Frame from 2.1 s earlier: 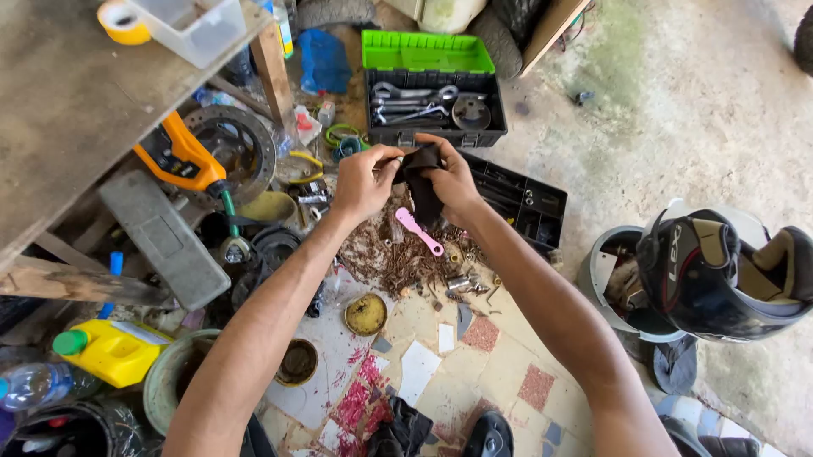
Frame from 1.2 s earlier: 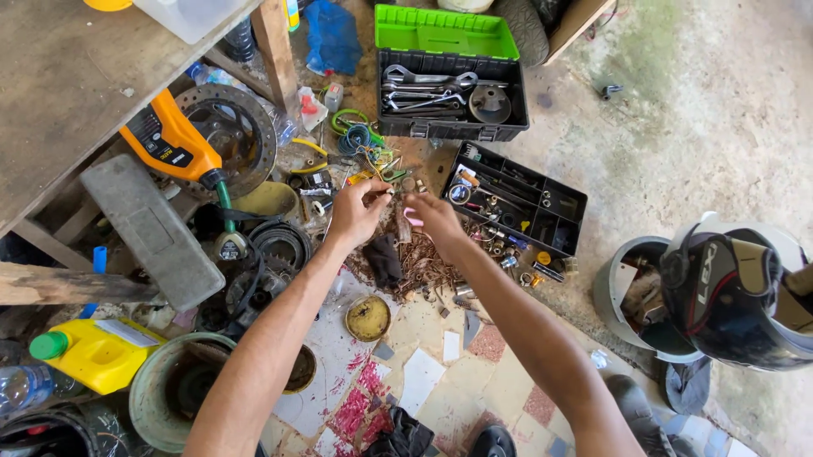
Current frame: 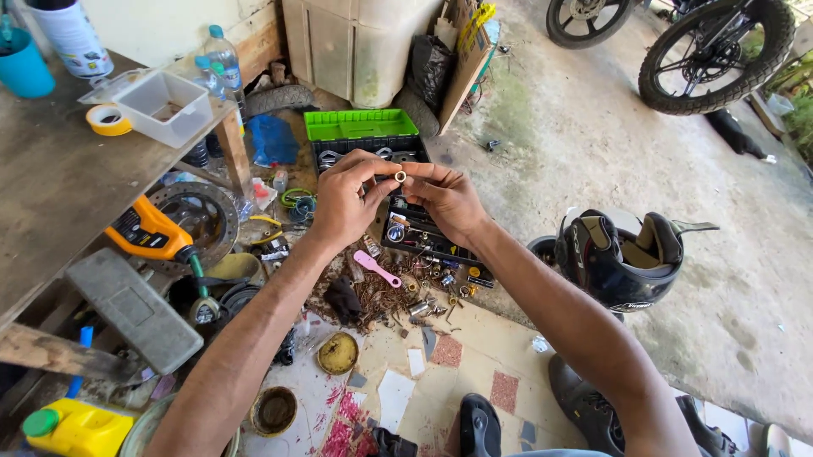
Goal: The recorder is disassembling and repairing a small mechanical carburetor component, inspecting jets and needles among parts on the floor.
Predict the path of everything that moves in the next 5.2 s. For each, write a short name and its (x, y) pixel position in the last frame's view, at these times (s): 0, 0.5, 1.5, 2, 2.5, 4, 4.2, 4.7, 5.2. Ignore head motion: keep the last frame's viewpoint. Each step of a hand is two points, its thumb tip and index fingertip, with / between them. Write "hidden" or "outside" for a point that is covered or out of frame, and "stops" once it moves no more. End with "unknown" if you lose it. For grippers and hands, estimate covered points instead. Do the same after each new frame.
silver metal nut: (400, 176) (436, 183) (470, 205) (467, 220) (461, 223) stops
left hand: (397, 181)/(395, 167) (446, 176)/(443, 163) (484, 188)/(485, 180) (480, 204)/(482, 196) (469, 200)/(469, 189) (408, 244)/(408, 233) (410, 270)/(408, 260) (424, 311)/(413, 292) (411, 295)/(406, 288)
right hand: (412, 182)/(404, 169) (454, 179)/(449, 173) (486, 200)/(484, 191) (482, 219)/(480, 206) (490, 220)/(488, 207) (451, 276)/(445, 257) (450, 290)/(441, 277) (434, 304)/(426, 293) (426, 291)/(420, 287)

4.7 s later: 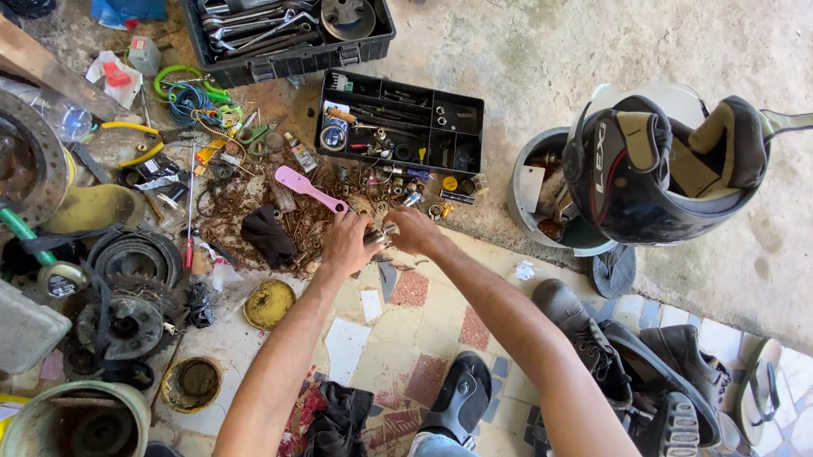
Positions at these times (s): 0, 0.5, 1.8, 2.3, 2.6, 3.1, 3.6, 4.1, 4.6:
thin rusty nail: hidden hidden hidden hidden hidden (293, 205) (210, 187) (209, 191) (210, 164)
small brownish translucent bottle: (282, 194) (282, 194) (282, 194) (282, 194) (282, 194) (282, 194) (282, 194) (264, 193) (279, 167)
left hand: (382, 249)/(368, 224) (368, 225)/(361, 216) (312, 226)/(317, 220) (315, 237)/(313, 228) (311, 231)/(305, 225) (292, 212)/(281, 204) (213, 193)/(211, 183) (211, 195)/(208, 188) (209, 171)/(204, 165)
right hand: (394, 239)/(385, 225) (385, 221)/(378, 215) (363, 188)/(352, 180) (354, 199)/(347, 185) (338, 212)/(326, 202) (309, 201)/(302, 203) (257, 191)/(245, 175) (250, 210)/(263, 192) (289, 178)/(293, 182)

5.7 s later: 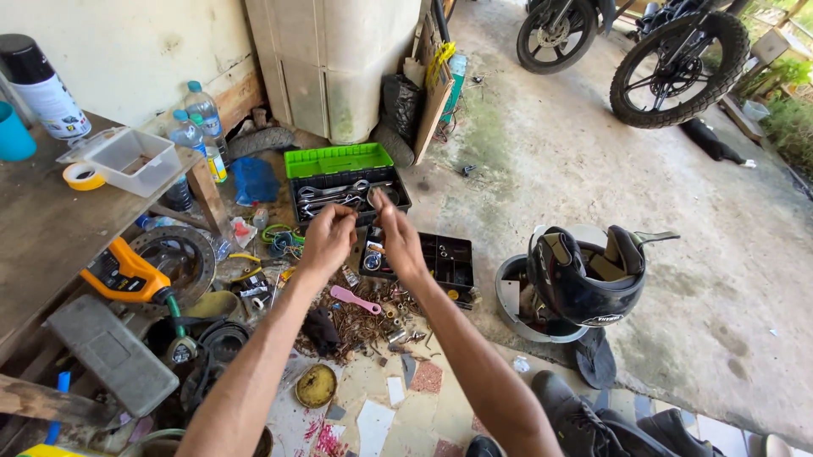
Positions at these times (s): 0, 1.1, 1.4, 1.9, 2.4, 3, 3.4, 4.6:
thin rusty nail: hidden (338, 247) (332, 233) (345, 254) (301, 240) (308, 246) (321, 253) (318, 277)
small brownish translucent bottle: (379, 201) (370, 206) (365, 219) (348, 241) (356, 235) (323, 233) (365, 204) (351, 281)
left hand: (353, 220)/(357, 219) (336, 257)/(337, 252) (333, 246)/(330, 241) (343, 267)/(347, 253) (295, 253)/(310, 245) (307, 259)/(314, 242) (319, 263)/(325, 254) (319, 280)/(321, 280)
right hand: (385, 208)/(380, 189) (369, 209)/(378, 214) (369, 220)/(371, 221) (345, 244)/(362, 248) (357, 237)/(360, 246) (322, 236)/(337, 248) (367, 208)/(373, 220) (364, 288)/(369, 282)

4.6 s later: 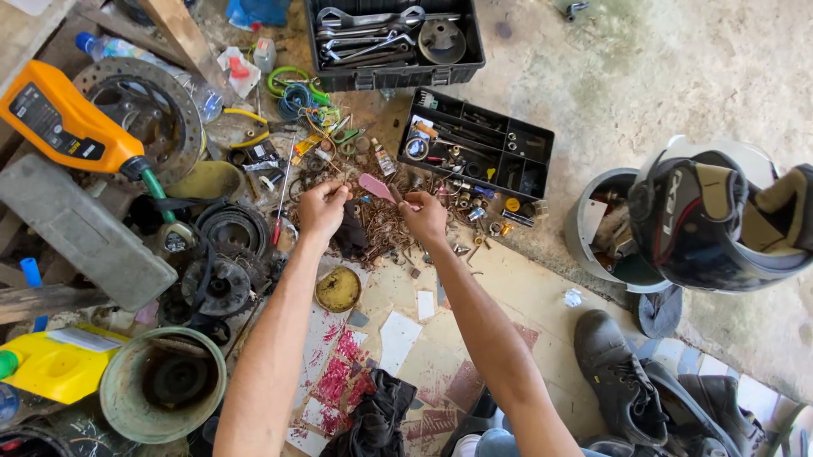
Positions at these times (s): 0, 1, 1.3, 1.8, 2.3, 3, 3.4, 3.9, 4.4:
dark folded cloth: (348, 232) (364, 211) (393, 157) (450, 137) (440, 180) (394, 202) (382, 195) (391, 156) (389, 178)
thin rusty nail: (346, 183) (315, 168) (356, 130) hidden hidden hidden (378, 247) (363, 253) hidden
small brownish translucent bottle: (386, 192) (380, 214) (378, 220) stops
left hand: (345, 189)/(348, 187) (316, 180)/(323, 172) (354, 149)/(364, 141) (478, 198)/(478, 192) (476, 237)/(467, 230) (377, 240)/(363, 274) (374, 261)/(352, 251) (351, 268)/(335, 256) (394, 237)/(374, 223)
right hand: (402, 204)/(409, 196) (364, 205)/(367, 200) (398, 165)/(403, 150) (570, 135)/(467, 129) (505, 207)/(478, 208) (402, 274)/(411, 261) (398, 247)/(394, 241) (445, 222)/(417, 185) (404, 245)/(403, 212)

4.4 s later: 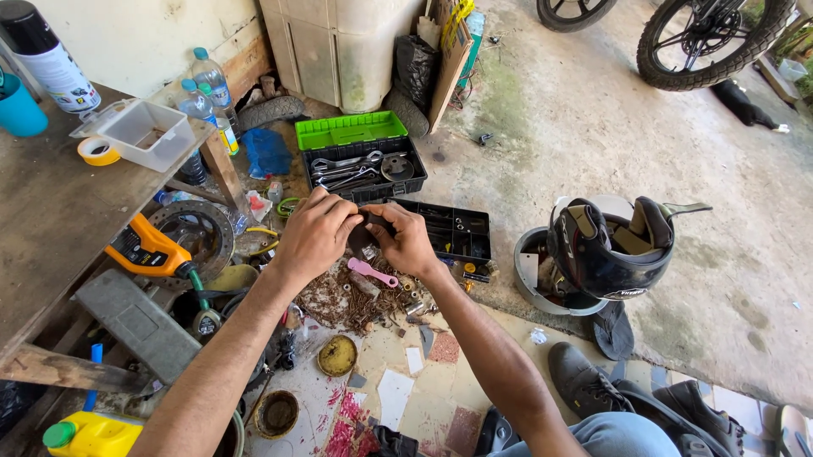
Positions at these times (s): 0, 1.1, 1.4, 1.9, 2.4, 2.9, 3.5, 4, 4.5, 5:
dark folded cloth: (366, 232) (371, 294) (364, 300) stops
thin rusty nail: hidden (327, 207) (331, 212) (363, 205) (333, 189) (194, 149) (113, 98) (120, 93) hidden hidden
left hand: (361, 219)/(350, 215) (325, 217)/(324, 218) (330, 220)/(328, 216) (347, 216)/(348, 199) (316, 204)/(316, 190) (171, 158)/(168, 148) (85, 103)/(78, 91) (100, 99)/(95, 91) (112, 100)/(96, 81) (158, 109)/(143, 81)
right hand: (368, 226)/(364, 206) (360, 277)/(361, 255) (356, 241)/(358, 232) (379, 203)/(373, 208) (348, 178)/(350, 190) (217, 143)/(223, 154) (140, 94)/(142, 107) (142, 88)/(147, 99) (166, 89)/(167, 80) (191, 87)/(189, 56)

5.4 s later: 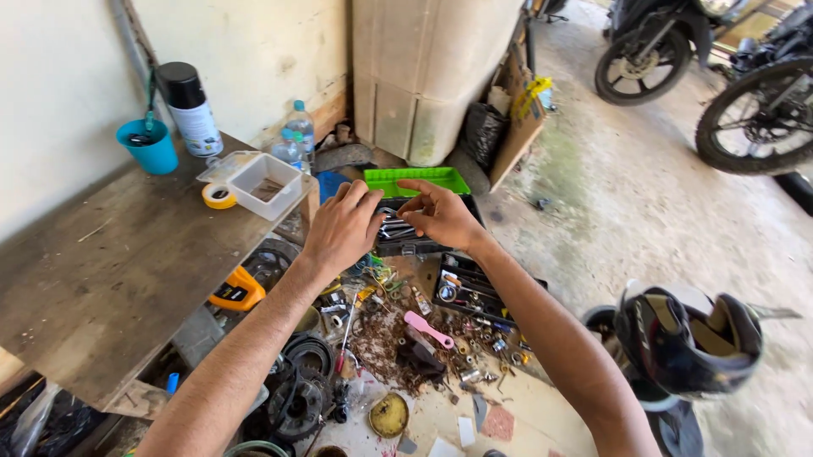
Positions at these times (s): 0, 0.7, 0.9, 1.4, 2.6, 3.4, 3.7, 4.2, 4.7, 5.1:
pink plastic brush: (428, 329) (428, 329) (428, 329) (428, 329) (428, 329) (428, 329) (428, 329) (418, 324) (428, 297) (477, 260)
small brass nut: hidden hidden hidden hidden hidden (474, 322) (451, 319) (406, 314) (414, 282) (465, 241)
left hand: (383, 217)/(377, 194) (451, 267)/(445, 245) (458, 276)/(451, 256) (459, 311)/(452, 295) (478, 344)/(478, 330) (477, 328)/(474, 317) (452, 323)/(448, 314) (406, 319)/(405, 310) (414, 287)/(414, 282) (465, 245)/(465, 237)
right hand: (405, 217)/(400, 182) (496, 270)/(491, 237) (505, 272)/(500, 243) (502, 315)/(493, 298) (510, 336)/(503, 326) (506, 348)/(500, 338) (477, 345)/(473, 335) (438, 331)/(435, 317) (445, 304)/(445, 305) (499, 254)/(490, 282)

